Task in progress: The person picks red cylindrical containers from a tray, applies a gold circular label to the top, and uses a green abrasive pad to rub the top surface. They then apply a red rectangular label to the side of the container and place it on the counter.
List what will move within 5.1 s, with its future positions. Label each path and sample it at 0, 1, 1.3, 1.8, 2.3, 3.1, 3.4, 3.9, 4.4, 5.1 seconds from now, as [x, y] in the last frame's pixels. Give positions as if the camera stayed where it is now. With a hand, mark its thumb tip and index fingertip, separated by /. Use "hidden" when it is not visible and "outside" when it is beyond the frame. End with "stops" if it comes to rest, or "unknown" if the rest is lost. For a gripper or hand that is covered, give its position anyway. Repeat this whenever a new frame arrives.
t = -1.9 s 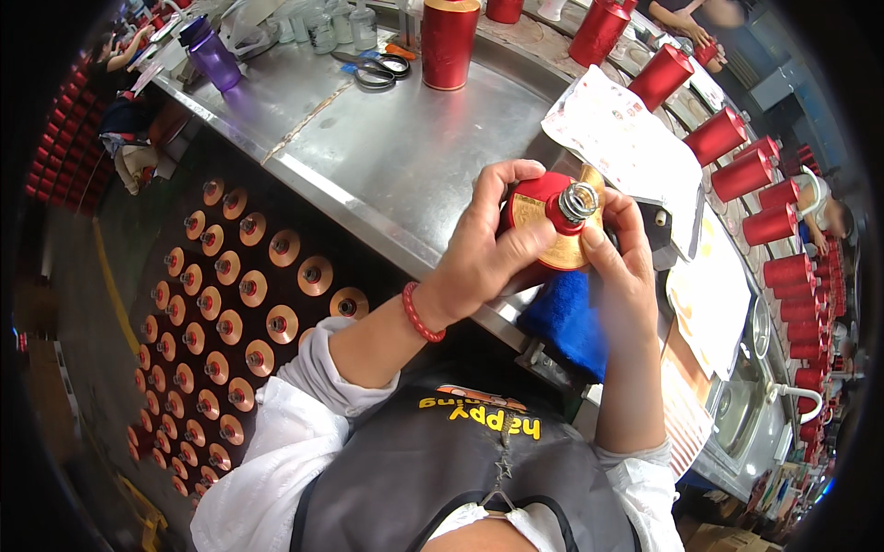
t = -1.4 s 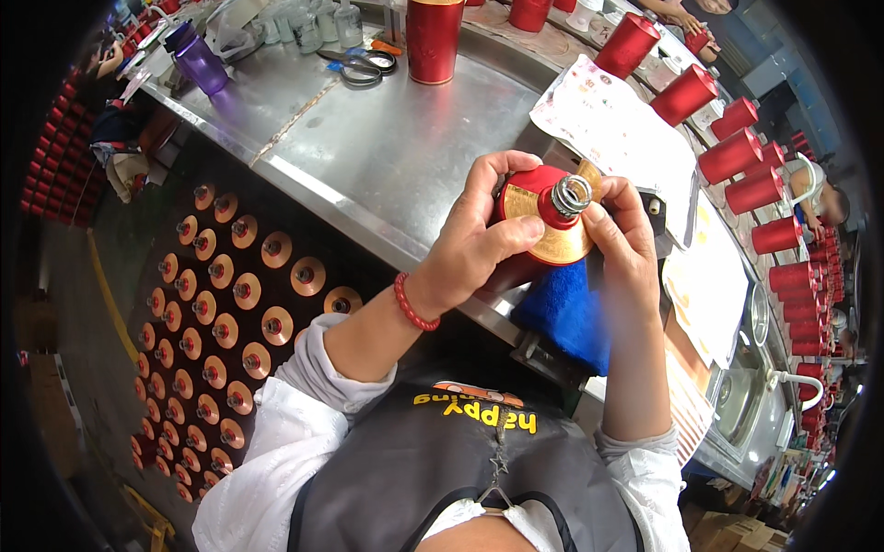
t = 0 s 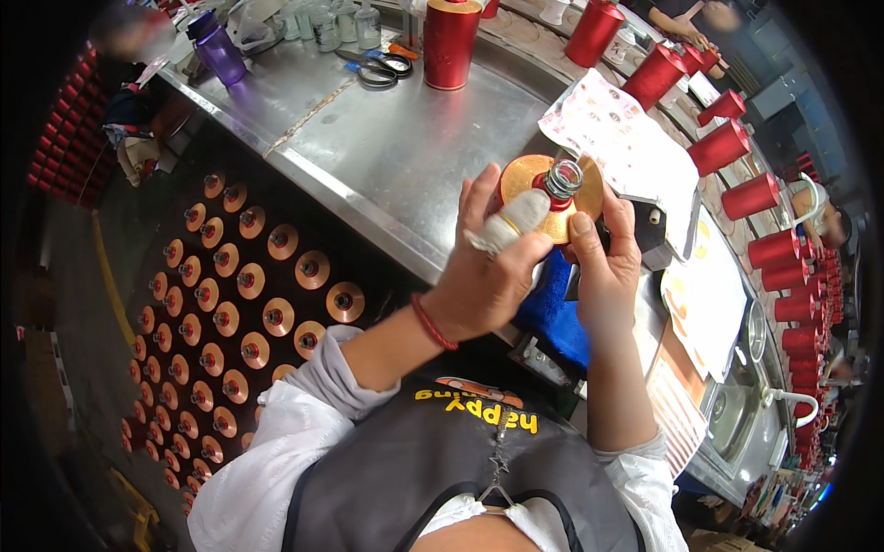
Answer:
red cylindrical bottle: [544, 214] [548, 225] [544, 230] [546, 233] [535, 234] stops
gold circular label: [552, 200] [556, 214] [550, 223] [551, 225] [544, 222] [541, 221] [544, 216] [543, 211] [537, 222] [541, 218]
left hand: [536, 259]/[544, 240] [545, 263]/[538, 222] [538, 250]/[519, 201] [542, 256]/[520, 209] [524, 240]/[520, 180] [550, 263]/[525, 199] [524, 242]/[516, 229] [514, 249]/[513, 228] [538, 253]/[518, 199] [520, 231]/[514, 180]
right hand: [573, 215]/[578, 185] [573, 222]/[582, 200] [581, 221]/[587, 217] [593, 193]/[582, 195] [558, 237]/[580, 191] [579, 232]/[575, 202] [584, 218]/[573, 192] [574, 223]/[563, 186] [582, 222]/[565, 184] [556, 229]/[566, 181]

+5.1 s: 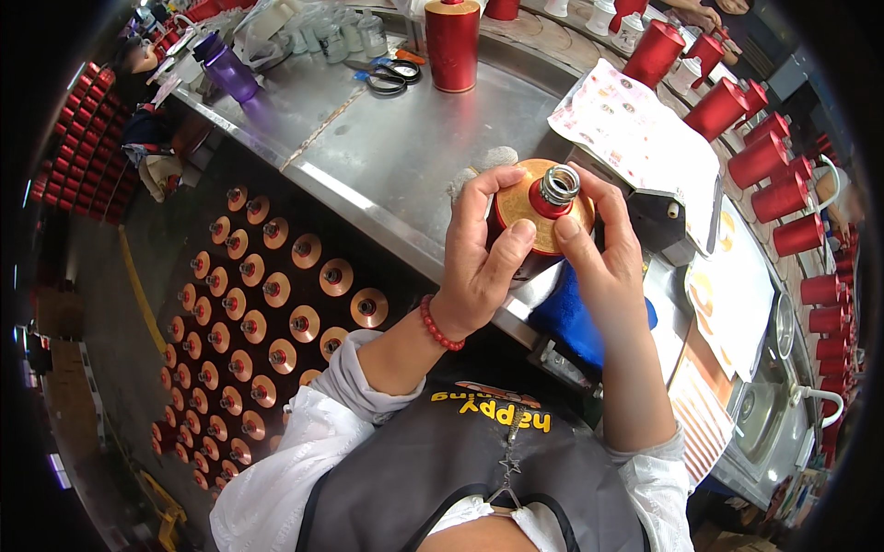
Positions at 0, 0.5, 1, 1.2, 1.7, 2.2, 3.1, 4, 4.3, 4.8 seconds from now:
red cylindrical bottle: [539, 221] [535, 221] [540, 220] [537, 219] [534, 226] [541, 218] [535, 210] [529, 202] [528, 199] [538, 199]
gold circular label: [544, 210] [542, 211] [542, 213] [540, 213] [544, 213] [544, 211] [539, 196] [534, 197] [534, 195] [543, 197]
green abrasive pad: hidden hidden hidden hidden hidden hidden [591, 233] [605, 199] [591, 181] [583, 165]
left hand: [523, 223]/[516, 175] [529, 253]/[501, 183] [546, 235]/[513, 170] [543, 234]/[513, 171] [500, 206]/[514, 165] [561, 287]/[567, 243] [550, 281]/[535, 220] [541, 257]/[508, 144] [541, 260]/[516, 144] [543, 232]/[531, 151]
right hand: [560, 220]/[568, 172] [593, 213]/[573, 167] [586, 218]/[576, 168] [581, 217]/[574, 168] [579, 216]/[570, 174] [605, 235]/[610, 178] [575, 223]/[589, 218] [606, 172]/[615, 164] [582, 164]/[592, 148] [585, 141]/[589, 125]

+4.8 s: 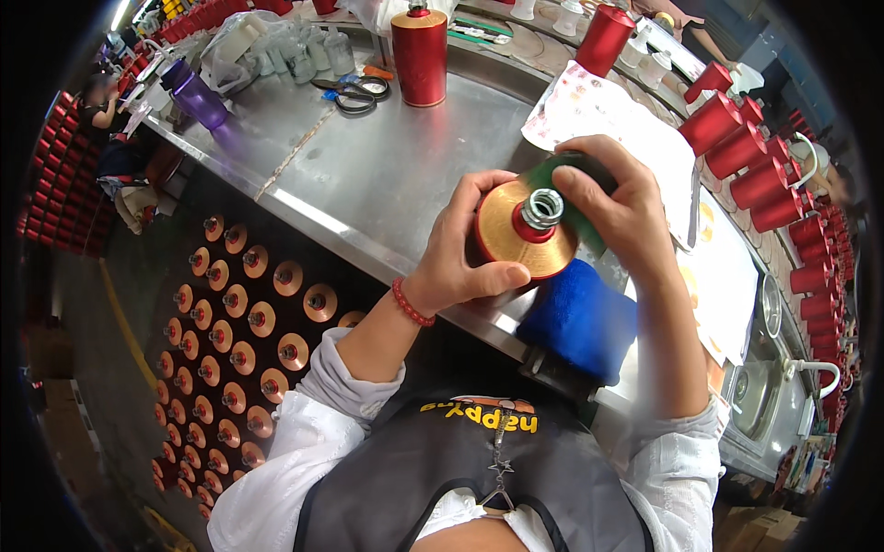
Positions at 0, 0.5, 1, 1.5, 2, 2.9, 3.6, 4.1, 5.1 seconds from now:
red cylindrical bottle: [522, 236] [525, 235] [534, 246] [536, 250] [533, 238] [552, 255] [543, 247] stops
gold circular label: [528, 233] [533, 232] [548, 240] [551, 246] [545, 237] [558, 248] [551, 244] [551, 239] [557, 229]
green abrasive pad: [568, 193] [581, 176] [558, 170] [549, 168] [539, 158] [567, 182] [528, 173] [616, 199] [556, 277]
left hand: [530, 274]/[512, 181] [529, 271]/[521, 186] [529, 271]/[543, 190] [547, 288]/[537, 194] [534, 277]/[544, 192] [539, 301]/[555, 281] [557, 308]/[527, 195] [556, 301]/[526, 192] [561, 290]/[522, 191]
right hand: [569, 169]/[573, 149] [562, 167]/[561, 146] [549, 168]/[547, 145] [529, 159]/[522, 137] [526, 163]/[520, 143] [559, 169]/[557, 162] [527, 163]/[529, 145] [606, 187]/[614, 176] [554, 301]/[555, 283]

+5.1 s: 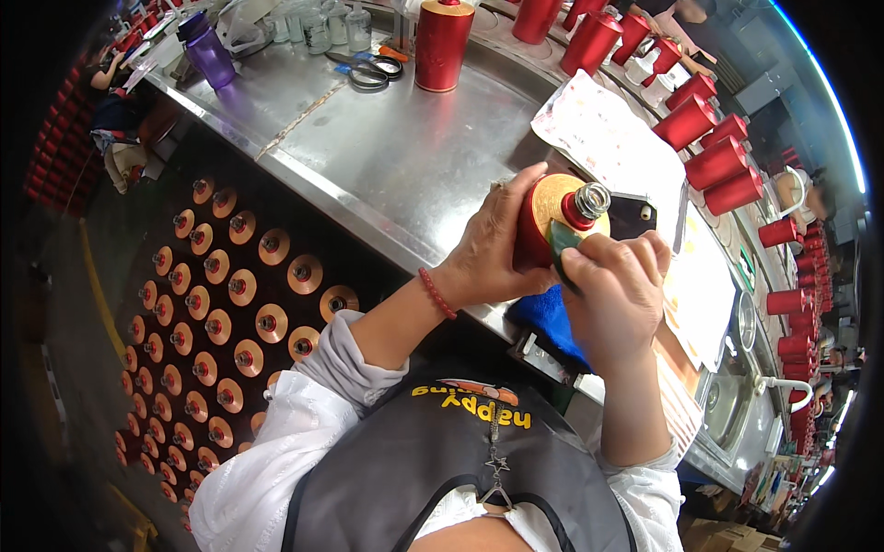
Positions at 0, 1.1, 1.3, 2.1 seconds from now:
red cylindrical bottle: [552, 225] [547, 234] [545, 225] [608, 296]
gold circular label: [565, 214] [558, 232] [557, 224] hidden
green abrasive pad: [568, 254] [557, 155] [591, 151] hidden
left hand: [562, 274]/[535, 175] [545, 285]/[533, 180] [536, 285]/[533, 166] [667, 255]/[650, 239]
right hand: [561, 278]/[568, 258] [543, 141]/[544, 133] [586, 140]/[579, 123] [646, 303]/[654, 257]

